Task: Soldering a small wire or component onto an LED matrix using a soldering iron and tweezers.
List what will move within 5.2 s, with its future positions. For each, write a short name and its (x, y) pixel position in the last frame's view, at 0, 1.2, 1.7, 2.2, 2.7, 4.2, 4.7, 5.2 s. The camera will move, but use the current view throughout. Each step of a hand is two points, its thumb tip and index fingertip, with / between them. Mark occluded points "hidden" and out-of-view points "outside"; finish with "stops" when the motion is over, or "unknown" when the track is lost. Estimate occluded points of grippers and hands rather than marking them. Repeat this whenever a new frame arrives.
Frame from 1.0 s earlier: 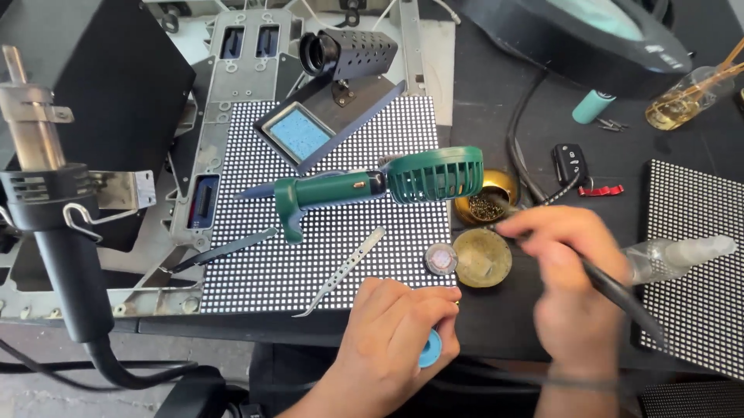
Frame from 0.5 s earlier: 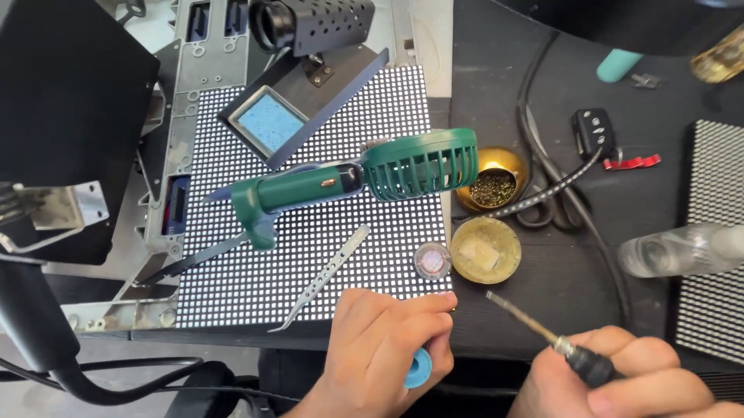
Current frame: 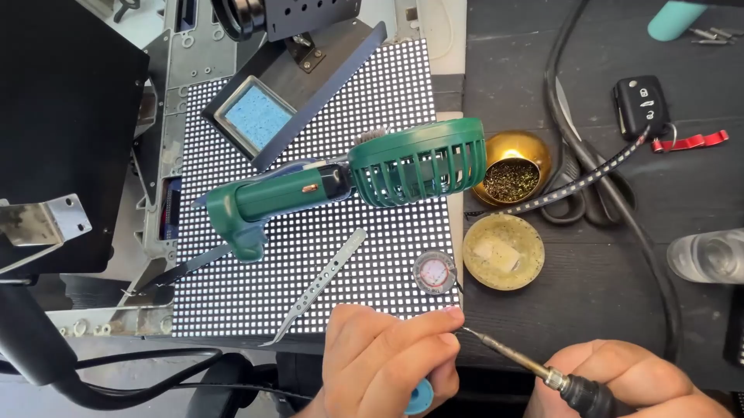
left hand: (450, 347)/(449, 342) (463, 345)/(458, 341) (465, 342)/(454, 342) (459, 346)/(451, 344) stops
right hand: (583, 357)/outside outside outside (605, 409)/outside (598, 380)/outside (589, 403)/outside (588, 392)/outside unknown

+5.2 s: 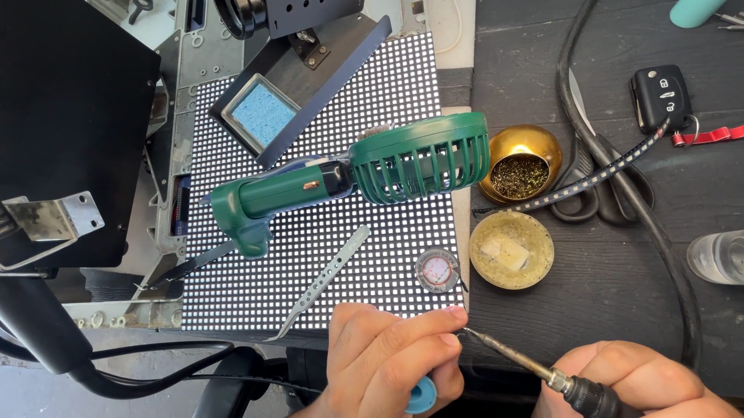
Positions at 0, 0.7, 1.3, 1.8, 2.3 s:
black-handled soldering iron: (590, 396) (592, 396) (593, 395) (593, 393) (615, 375)
blue solder wire spool: (420, 395) (422, 395) (422, 395) (421, 395) (403, 411)

